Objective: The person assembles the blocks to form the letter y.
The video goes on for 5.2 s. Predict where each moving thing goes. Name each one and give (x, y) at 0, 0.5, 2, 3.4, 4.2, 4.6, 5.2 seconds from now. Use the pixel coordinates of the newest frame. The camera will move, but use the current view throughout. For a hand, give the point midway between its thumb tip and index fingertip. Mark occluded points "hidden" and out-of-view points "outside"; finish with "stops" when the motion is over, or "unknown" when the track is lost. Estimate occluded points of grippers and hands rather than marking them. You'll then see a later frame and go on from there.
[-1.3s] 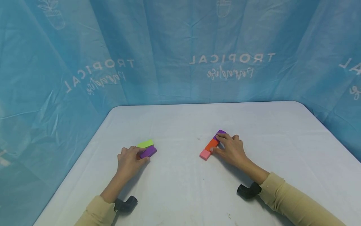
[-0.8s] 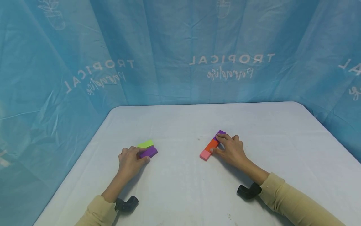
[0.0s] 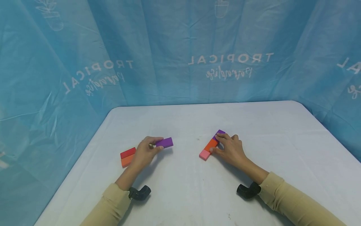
purple block: (165, 143) (177, 142) (193, 148) (193, 148) (195, 147) stops
left hand: (159, 143) (172, 141) (187, 146) (187, 145) (189, 143) stops

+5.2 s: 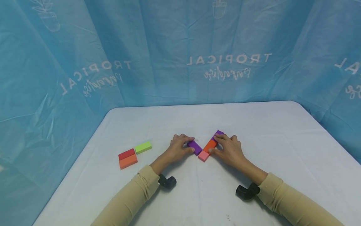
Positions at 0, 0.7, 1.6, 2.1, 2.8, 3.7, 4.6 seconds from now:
lime green block: (143, 148) (143, 148) (143, 148) (143, 148) (144, 146) (150, 143) (168, 137)
left hand: (191, 143) (184, 142) (150, 139) (140, 142) (140, 145) (146, 142) (165, 136)

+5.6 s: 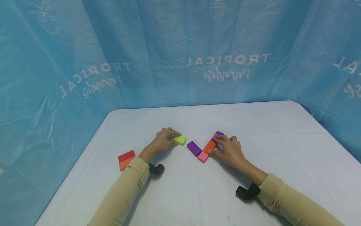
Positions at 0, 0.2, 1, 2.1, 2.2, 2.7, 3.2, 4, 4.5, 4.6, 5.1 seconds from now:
left hand: (175, 138) (176, 138) (173, 134) (174, 136) (174, 136) (176, 134) (179, 134) stops

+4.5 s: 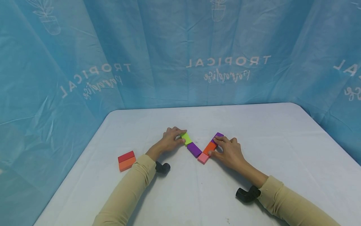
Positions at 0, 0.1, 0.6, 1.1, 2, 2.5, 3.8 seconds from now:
left hand: (182, 135) (182, 135) (181, 134) (171, 135) (142, 152) (130, 159) (127, 167)

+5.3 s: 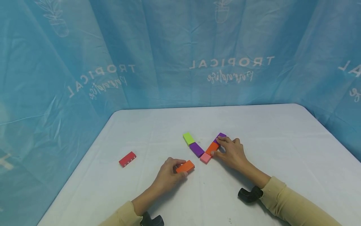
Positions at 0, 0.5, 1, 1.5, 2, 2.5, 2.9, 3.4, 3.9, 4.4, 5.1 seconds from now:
orange block: (186, 168) (193, 167) (195, 168) (195, 169) (195, 169) (196, 169) (196, 169) stops
left hand: (182, 167) (190, 167) (193, 168) (190, 165) (189, 168) (190, 169) (192, 169) (194, 169) (194, 168) (194, 168) (170, 159)

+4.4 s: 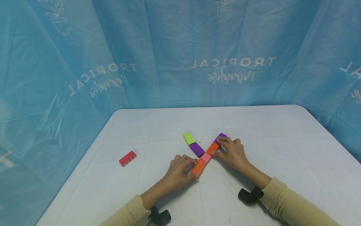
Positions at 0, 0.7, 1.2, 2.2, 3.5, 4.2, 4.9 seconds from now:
red block: (127, 158) (127, 158) (127, 158) (129, 156) (148, 161) (165, 169) (177, 177)
left hand: (194, 168) (170, 159) (147, 152) (127, 154) (147, 160) (164, 168) (177, 175)

